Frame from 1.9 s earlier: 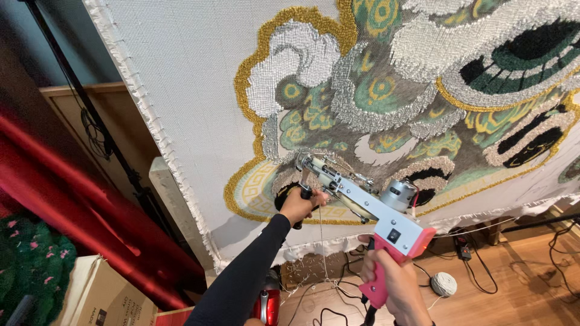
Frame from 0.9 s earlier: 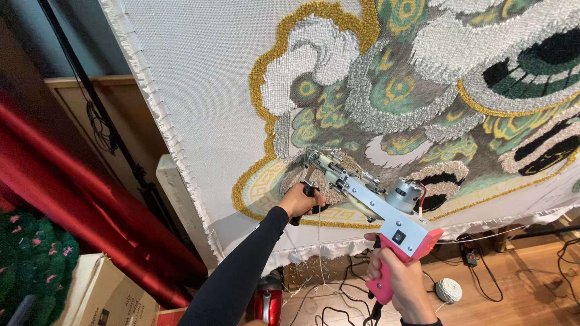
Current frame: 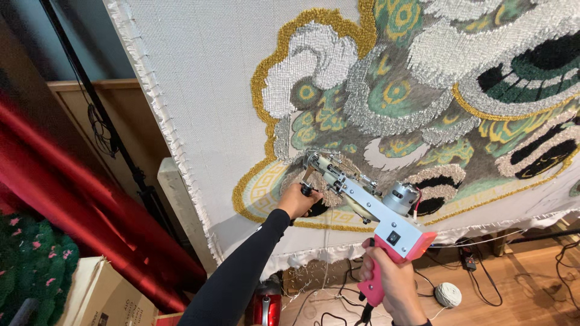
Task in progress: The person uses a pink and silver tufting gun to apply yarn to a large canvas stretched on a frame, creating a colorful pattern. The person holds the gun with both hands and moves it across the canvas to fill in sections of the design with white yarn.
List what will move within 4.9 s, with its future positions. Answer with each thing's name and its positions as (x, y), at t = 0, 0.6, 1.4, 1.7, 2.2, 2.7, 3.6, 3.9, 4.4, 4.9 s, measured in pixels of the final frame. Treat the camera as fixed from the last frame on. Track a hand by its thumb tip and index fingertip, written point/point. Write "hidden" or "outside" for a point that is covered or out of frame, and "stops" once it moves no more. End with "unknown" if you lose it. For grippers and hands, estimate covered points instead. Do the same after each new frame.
pink and silver tufting gun: (376, 209) (379, 208) (399, 213) (422, 226) (415, 232) (390, 228) (351, 216) (350, 215) (351, 213) (353, 209)
left hand: (322, 194)/(317, 198) (321, 190)/(312, 197) (342, 197)/(338, 189) (352, 206)/(353, 205) (348, 216)/(344, 221) (326, 212)/(326, 218) (304, 193)/(303, 198) (302, 188)/(299, 194) (304, 184)/(303, 191) (306, 179)/(304, 186)
right hand: (370, 248)/(366, 244) (371, 249)/(366, 244) (401, 260)/(387, 249) (428, 278)/(410, 264) (420, 284)/(403, 269) (392, 278)/(379, 265) (343, 257)/(339, 246) (341, 256)/(339, 251) (343, 253)/(341, 246) (346, 249)/(342, 240)

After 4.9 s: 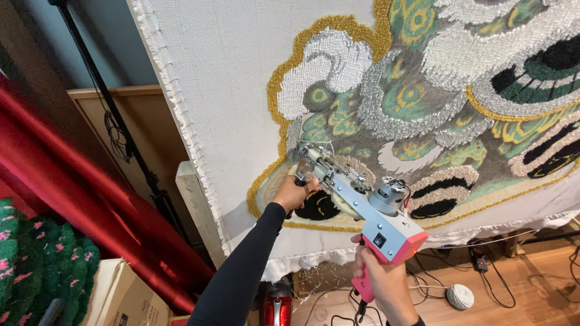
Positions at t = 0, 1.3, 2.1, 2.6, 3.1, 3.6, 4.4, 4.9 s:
pink and silver tufting gun: (366, 210) (410, 233) (392, 219) (359, 218) (363, 212) (369, 209) (423, 234) (425, 245)
left hand: (318, 181)/(315, 187) (345, 215)/(346, 220) (335, 213)/(334, 215) (315, 193)/(316, 197) (316, 185)/(316, 190) (319, 182)/(318, 187) (353, 206)/(351, 208) (303, 181)/(292, 179)
right hand: (361, 249)/(357, 241) (416, 285)/(400, 271) (393, 268)/(382, 256) (353, 256)/(352, 250) (356, 252)/(353, 247) (362, 250)/(356, 242) (424, 286)/(408, 267) (422, 297)/(407, 276)

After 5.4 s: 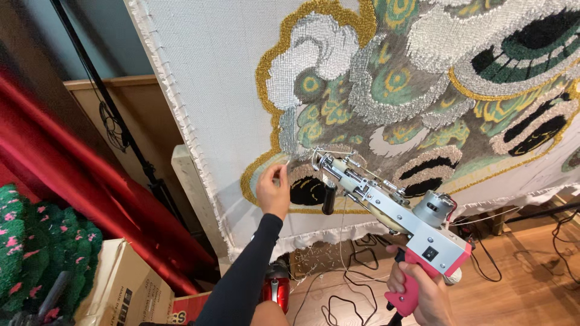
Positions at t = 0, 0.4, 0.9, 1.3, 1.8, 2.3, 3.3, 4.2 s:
pink and silver tufting gun: (406, 219) (397, 214) (393, 204) (389, 201) (381, 197) (396, 204) (369, 191) (348, 194)
left hand: (285, 168)/(283, 167) (334, 197)/(328, 185) (332, 195)/(333, 200) (328, 194)/(330, 197) (326, 190)/(325, 195) (333, 196)/(331, 199) (318, 181)/(317, 184) (305, 170)/(305, 176)
right hand: (402, 265)/(391, 250) (399, 261)/(384, 249) (396, 249)/(380, 240) (390, 245)/(376, 236) (383, 240)/(371, 231) (400, 247)/(385, 236) (369, 230)/(360, 221) (341, 222)/(341, 220)

